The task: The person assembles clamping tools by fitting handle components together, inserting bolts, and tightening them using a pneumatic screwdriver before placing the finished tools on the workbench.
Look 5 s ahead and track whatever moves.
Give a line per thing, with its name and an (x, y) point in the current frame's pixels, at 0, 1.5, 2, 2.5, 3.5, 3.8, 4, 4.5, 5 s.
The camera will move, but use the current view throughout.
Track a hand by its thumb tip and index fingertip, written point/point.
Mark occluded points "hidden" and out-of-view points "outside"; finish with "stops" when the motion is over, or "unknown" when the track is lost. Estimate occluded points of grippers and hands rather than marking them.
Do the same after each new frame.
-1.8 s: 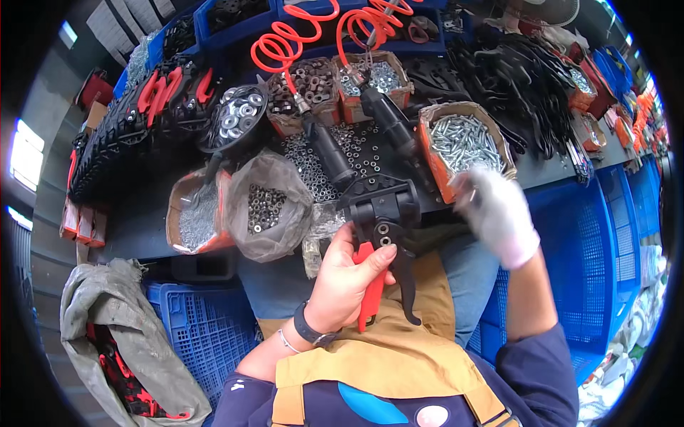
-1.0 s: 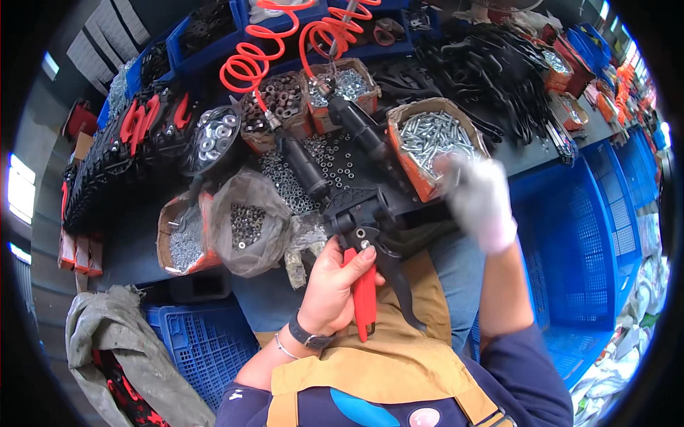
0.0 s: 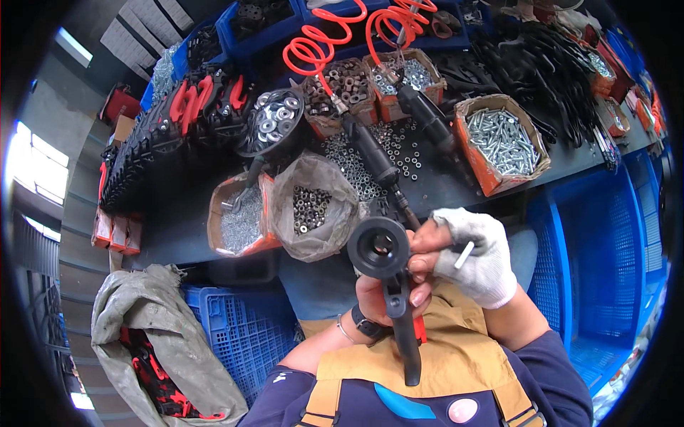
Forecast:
black clamping tool with red handle: (391, 278) (353, 231) (393, 236) (354, 229) (349, 230) (362, 231) (366, 239) (343, 239) (326, 236)
black pneumatic screwdriver with short bit: (425, 115) (476, 110) (424, 251) (464, 157) (404, 126) (393, 121) stops
black pneumatic driver with long socket: (370, 151) (370, 151) (370, 151) (370, 151) (374, 123) (393, 251) (379, 283) (373, 108) (349, 156)
silver bolt: hidden (363, 231) (408, 241) (356, 223) (359, 229) (377, 234) (382, 237) (347, 235) (351, 233)
silver bolt: hidden (358, 219) (354, 215) (349, 212) (353, 218) (373, 221) (364, 222) (340, 225) (345, 221)
left hand: (364, 268)/(403, 248) (358, 237)/(352, 218) (410, 249)/(399, 227) (360, 229)/(362, 221) (361, 236)/(347, 218) (380, 240)/(364, 221) (386, 246)/(370, 224) (346, 244)/(353, 224) (311, 243)/(338, 220)
right hand: (417, 263)/(416, 240) (452, 122)/(477, 71) (429, 275)/(472, 179) (439, 156)/(469, 101) (367, 154)/(393, 90) (418, 296)/(446, 79) (398, 321)/(435, 176) (358, 128)/(371, 98) (347, 212)/(351, 214)

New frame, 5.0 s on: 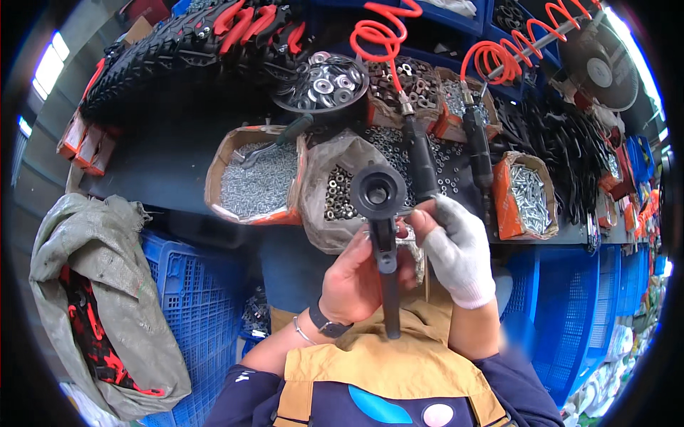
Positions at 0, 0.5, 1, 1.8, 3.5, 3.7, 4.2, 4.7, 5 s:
black clamping tool with red handle: (383, 233) (397, 256) (399, 232) (424, 239) (407, 241) (411, 246) (387, 238) (364, 220) hidden
black pneumatic screwdriver with short bit: (478, 144) (478, 144) (552, 181) (576, 299) (476, 169) stops
black pneumatic driver with long socket: (419, 158) (419, 158) (419, 158) (419, 158) (572, 314) (575, 328) (435, 117) (422, 160) (422, 160)
silver bolt: (402, 236) (407, 235) (411, 234) hidden hidden hidden (381, 243) hidden hidden
silver bolt: (400, 223) (407, 221) (414, 219) (447, 230) (428, 230) (431, 234) (373, 228) hidden hidden
left hand: (362, 236)/(399, 220) (393, 284)/(391, 218) (421, 256)/(414, 235) (452, 267)/(441, 243) (425, 269)/(414, 229) (429, 274)/(419, 239) (384, 264)/(388, 231) (352, 242)/(375, 219) (103, 50)/(97, 49)
right hand: (419, 216)/(414, 218) (424, 253)/(420, 234) (542, 183)/(546, 144) (539, 323)/(604, 252) (543, 351)/(618, 261) (537, 355)/(619, 267) (424, 134)/(451, 107) (376, 220)/(384, 214) (402, 245)/(398, 239)

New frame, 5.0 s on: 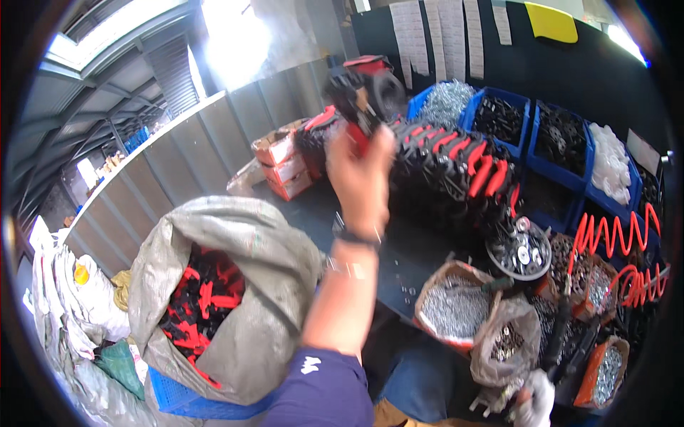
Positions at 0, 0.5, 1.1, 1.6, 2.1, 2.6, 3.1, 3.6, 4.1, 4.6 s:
black clamping tool with red handle: (361, 112) (349, 100) (328, 117) (328, 117) hidden hidden hidden hidden hidden hidden
black clamping tool with red handle: hidden hidden hidden hidden hidden (307, 269) (463, 293) (459, 299) stops
curved black lever handle: hidden hidden hidden hidden hidden hidden (635, 339) (456, 321) (493, 374) (514, 361)
silver L-shaped hex key: hidden hidden hidden hidden (531, 401) hidden hidden hidden (523, 330) (513, 349)
left hand: (393, 138)/(380, 127) (345, 114)/(339, 106) (299, 91)/(289, 90) (201, 301)/(196, 298) (219, 256)/(217, 251) (321, 331)/(312, 303) (456, 336)/(470, 312) (461, 301)/(441, 266) (499, 343)/(502, 319) (506, 347)/(514, 323)

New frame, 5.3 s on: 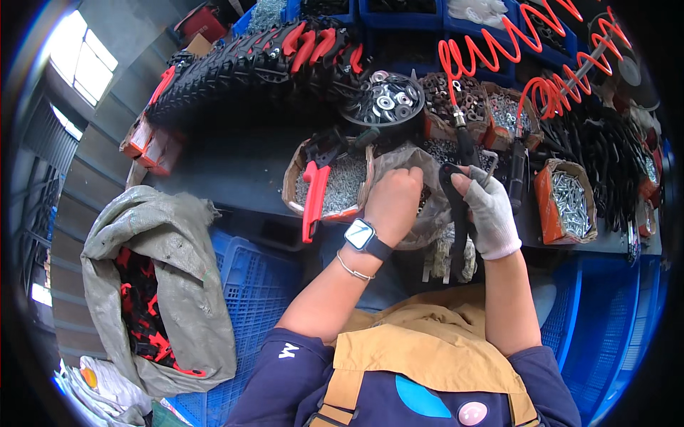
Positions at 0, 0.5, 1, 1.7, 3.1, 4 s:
black clamping tool with red handle: (318, 171) (318, 171) (318, 171) (318, 171) (450, 231) (516, 252)
curved black lever handle: (458, 213) (437, 223) (436, 222) (437, 223) (490, 272) (518, 292)
silver L-shaped hex key: (491, 167) (469, 172) (467, 175) (467, 177) (518, 225) hidden
left hand: (409, 188)/(413, 183) (434, 176)/(430, 171) (422, 168)/(420, 167) (418, 175)/(416, 155) (459, 241)/(458, 222) (522, 267)/(514, 245)
right hand: (458, 176)/(452, 171) (443, 180)/(439, 183) (443, 182)/(434, 183) (445, 185)/(435, 186) (485, 240)/(480, 232) (562, 194)/(558, 186)

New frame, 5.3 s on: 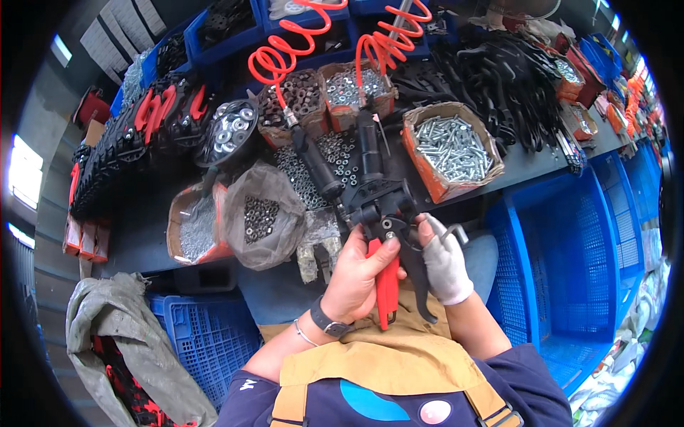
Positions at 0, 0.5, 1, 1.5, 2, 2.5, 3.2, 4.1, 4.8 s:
black pneumatic screwdriver with short bit: (369, 147) (369, 147) (369, 147) (369, 147) (369, 147) (369, 147) (415, 115) (390, 294) (366, 141)
black clamping tool with red handle: (382, 230) (372, 238) (336, 263) (313, 277) (313, 287) (318, 250) (296, 242) (341, 250) (305, 241)
curved black lever handle: (415, 267) (402, 275) (353, 318) (330, 333) (325, 340) (340, 287) (317, 279) (363, 298) (338, 271)
silver L-shaped hex key: (453, 231) (448, 254) (438, 289) (408, 253) hidden hidden hidden hidden hidden
silver bolt: (390, 236) (371, 245) (349, 254) (326, 271) (324, 279) (314, 260) (303, 238) (354, 252) (308, 240)
silver bolt: hidden hidden (355, 238) (330, 255) (331, 263) (315, 246) (299, 226) hidden (302, 229)
left hand: (391, 239)/(388, 220) (371, 233)/(379, 229) (309, 255)/(349, 236) (290, 272)/(327, 251) (285, 279)/(323, 259) (293, 260)/(305, 228) (308, 245)/(304, 227) (355, 258)/(347, 237) (309, 246)/(309, 228)
right hand: (413, 226)/(404, 224) (443, 140)/(440, 130) (368, 244)/(374, 238) (377, 251)/(370, 211) (347, 258)/(334, 246) (339, 266)/(340, 222) (391, 148)/(429, 86) (340, 310)/(393, 197) (341, 153)/(345, 121)

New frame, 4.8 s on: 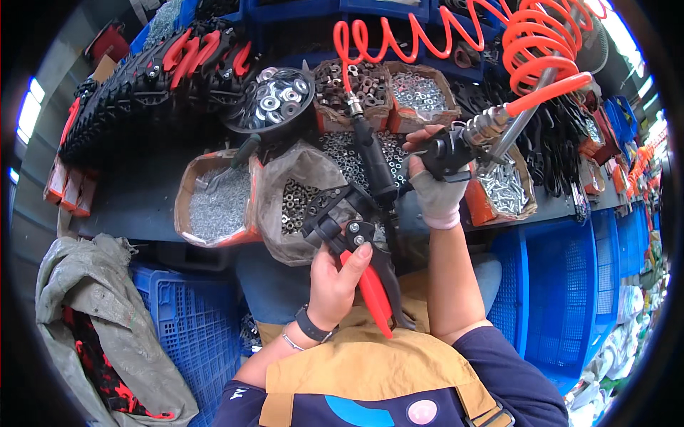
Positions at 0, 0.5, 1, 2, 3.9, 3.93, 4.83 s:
black pneumatic screwdriver with short bit: (444, 155) (427, 123) (427, 140) (427, 140) (522, 181) (537, 194) (536, 302)
black pneumatic driver with long socket: (373, 160) (373, 160) (535, 221) (370, 133) (369, 157) stops
black clamping tool with red handle: (353, 240) (342, 233) (349, 241) (336, 243) (354, 235) (356, 235) (380, 241)
curved black lever handle: (387, 278) (378, 275) (369, 282) (369, 290) (372, 287) (373, 287) (397, 290)
silver bolt: (358, 240) (348, 235) (364, 245) (332, 250) (363, 238) (369, 238) (392, 239)
silver bolt: (354, 227) (343, 223) (363, 231) (326, 237) (362, 223) (370, 224) (392, 225)
left hand: (363, 248)/(358, 227) (351, 240)/(355, 226) (365, 254)/(349, 228) (336, 256)/(354, 225) (376, 260)/(368, 236) (381, 263)/(369, 238) (398, 258)/(383, 233)
right hand: (415, 159)/(429, 129) (391, 151)/(414, 124) (521, 235)/(536, 116) (362, 146)/(390, 118) (498, 175)/(510, 119) (539, 198)/(533, 126) (519, 298)/(579, 219)

